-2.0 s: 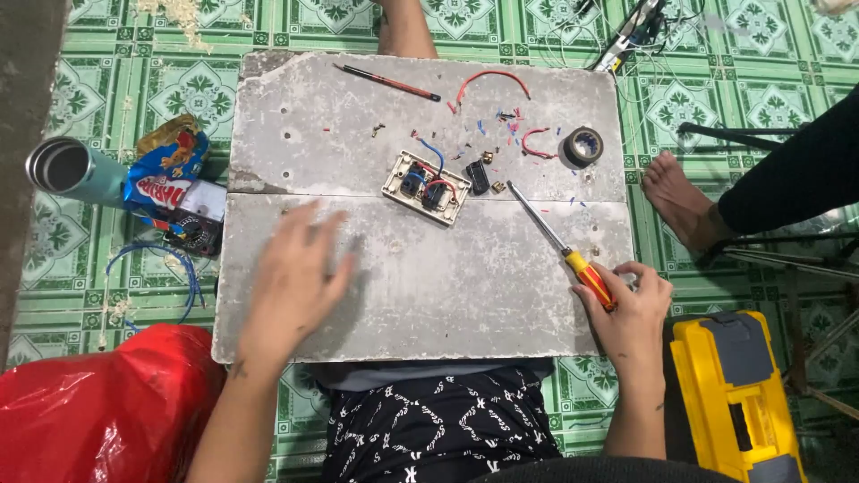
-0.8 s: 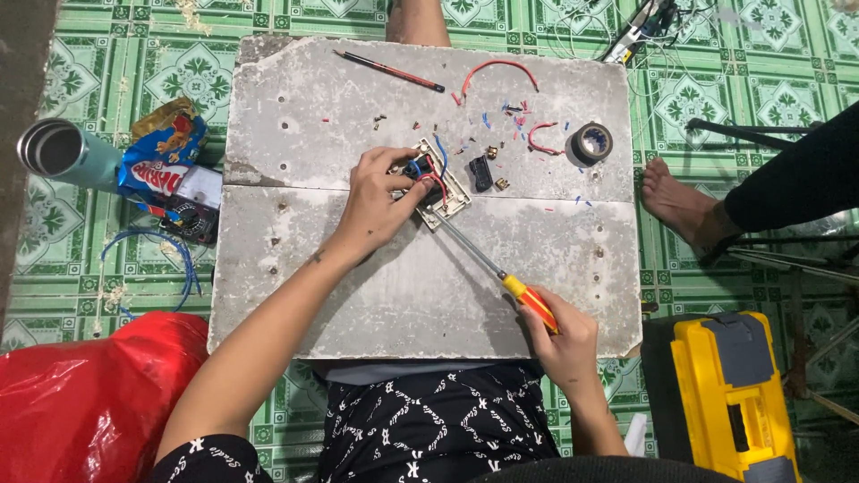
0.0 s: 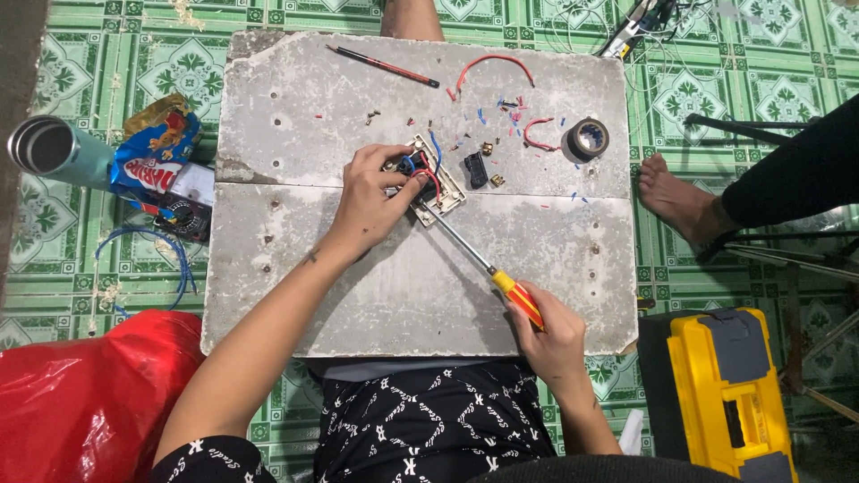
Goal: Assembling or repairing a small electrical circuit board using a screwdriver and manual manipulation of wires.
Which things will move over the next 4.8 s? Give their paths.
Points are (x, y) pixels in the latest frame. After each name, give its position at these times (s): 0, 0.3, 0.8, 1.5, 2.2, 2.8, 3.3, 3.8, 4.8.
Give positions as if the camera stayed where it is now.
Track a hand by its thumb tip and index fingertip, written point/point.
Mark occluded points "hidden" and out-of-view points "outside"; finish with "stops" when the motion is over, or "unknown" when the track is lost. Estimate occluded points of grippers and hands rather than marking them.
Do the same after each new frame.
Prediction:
right hand: (508, 304)/(516, 286) (506, 305)/(514, 285) (506, 304)/(514, 286) (501, 304)/(511, 287) (493, 306)/(496, 281) (489, 310)/(495, 278) (486, 308)/(491, 285) (495, 304)/(496, 276) (492, 300)/(497, 277)

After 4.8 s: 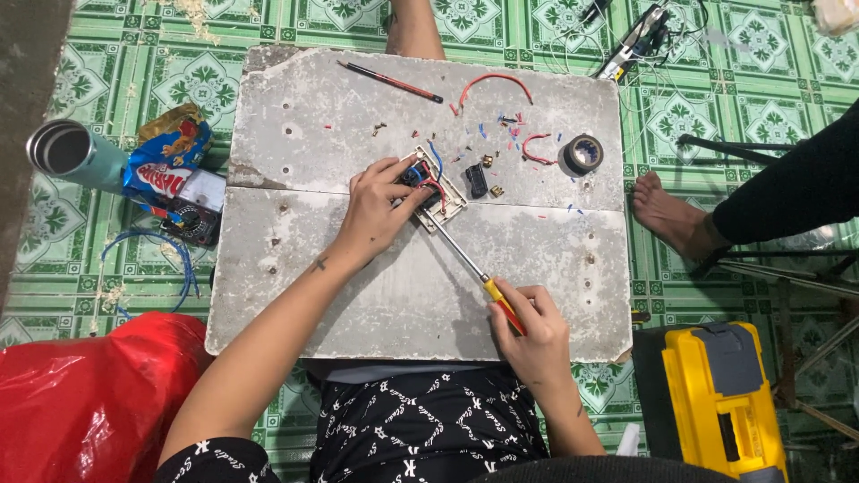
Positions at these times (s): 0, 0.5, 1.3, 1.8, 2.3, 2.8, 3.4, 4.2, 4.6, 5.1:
left hand: (428, 193)/(422, 201) (428, 192)/(422, 201) (428, 192)/(422, 201) (429, 192)/(422, 202) (430, 192)/(421, 202) (430, 192)/(422, 202) (429, 192)/(420, 202) (427, 187)/(431, 182) (413, 173)/(418, 175) (418, 204)/(416, 189)
right hand: (490, 305)/(495, 283) (492, 302)/(497, 281) (492, 299)/(493, 279) (493, 305)/(493, 282) (495, 300)/(494, 275) (501, 296)/(492, 283) (491, 300)/(497, 279) (487, 310)/(491, 298) (492, 311)/(499, 303) (502, 303)/(505, 283)

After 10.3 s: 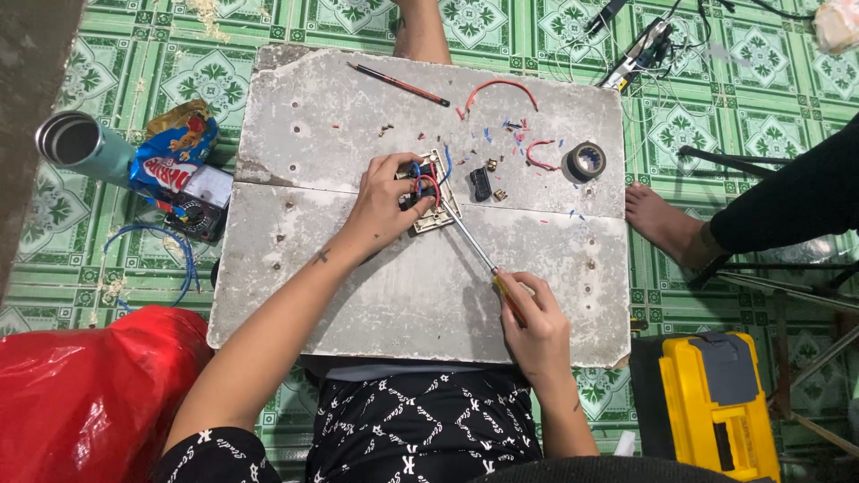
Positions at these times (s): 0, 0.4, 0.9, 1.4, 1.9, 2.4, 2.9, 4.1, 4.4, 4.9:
yellow and red screwdriver: (491, 267) (491, 268) (492, 268) (492, 269) (495, 269) (491, 271) (495, 270) (507, 257) (519, 267) (519, 267)
white socket plate with wires: (428, 192) (427, 192) (427, 192) (427, 191) (427, 191) (427, 191) (427, 192) (426, 201) (425, 206) (426, 210)
left hand: (430, 201)/(428, 192) (430, 201)/(428, 191) (430, 201)/(427, 192) (430, 202)/(429, 192) (430, 203)/(430, 192) (431, 202)/(429, 192) (430, 202)/(429, 192) (430, 218)/(429, 211) (428, 229)/(425, 222) (430, 232)/(427, 222)
right hand: (507, 298)/(500, 272) (505, 298)/(503, 273) (501, 298)/(503, 272) (501, 299)/(499, 275) (506, 299)/(501, 273) (505, 301)/(500, 275) (511, 295)/(506, 272) (525, 289)/(513, 259) (486, 244)/(472, 222) (450, 204)/(446, 207)

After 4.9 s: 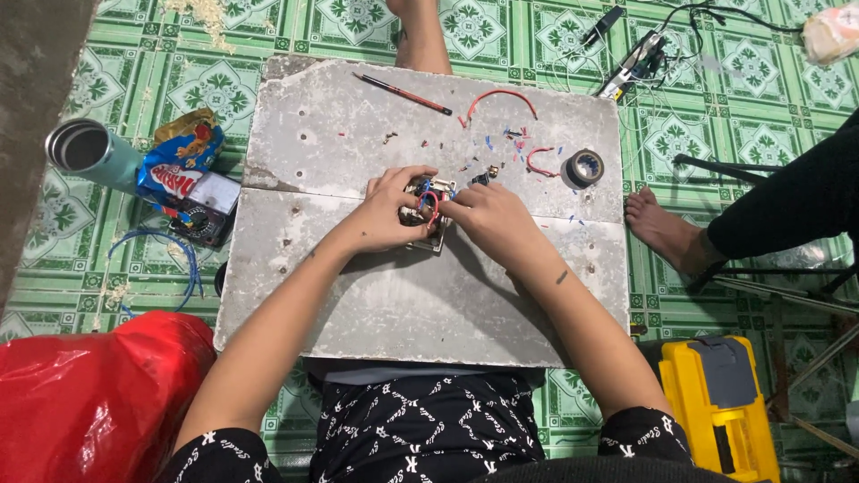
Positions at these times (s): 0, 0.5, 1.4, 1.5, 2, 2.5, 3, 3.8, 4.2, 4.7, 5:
white socket plate with wires: (429, 215) (429, 212) (438, 208) (438, 209) (438, 210) (439, 205) (391, 179) (371, 162) stops
small black socket module: (409, 216) (409, 216) (403, 228) (404, 230) (403, 230) (399, 229) (366, 204) (351, 160) (469, 185) (465, 190) (458, 175)
small brass terminal: hidden hidden (432, 228) (432, 228) (435, 225) (468, 205) (516, 192) (487, 197) (490, 197) stops
left hand: (434, 236)/(430, 226) (431, 235)/(429, 222) (405, 229)/(410, 222) (406, 231)/(410, 223) (409, 230)/(412, 226) (408, 232)/(406, 227) (376, 208)/(368, 204) (355, 161)/(356, 152) (467, 183)/(475, 173) (464, 178)/(476, 169) (456, 168)/(456, 155)
right hand: (453, 209)/(449, 212) (461, 194)/(447, 195) (468, 203)/(453, 191) (462, 213)/(457, 202) (429, 227)/(436, 222) (472, 211)/(473, 204) (522, 198)/(524, 193) (494, 201)/(491, 191) (485, 198)/(482, 172) (493, 194)/(493, 173) (518, 229)/(513, 205)

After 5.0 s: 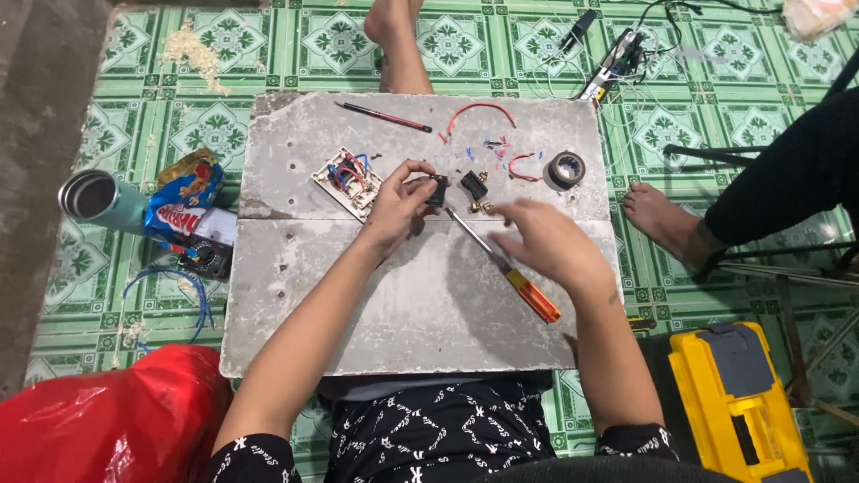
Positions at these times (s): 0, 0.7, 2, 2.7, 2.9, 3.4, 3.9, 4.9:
left hand: (434, 184)/(432, 172) (432, 181)/(432, 170) (434, 195)/(444, 179) (432, 199)/(442, 186) (435, 200)/(444, 187) stops
right hand: (496, 236)/(491, 213) (512, 302)/(509, 276) (519, 297)/(500, 278) (521, 298)/(501, 278) (520, 297)/(502, 277) (502, 302)/(514, 269) (522, 301)/(515, 277) (532, 296)/(527, 272)

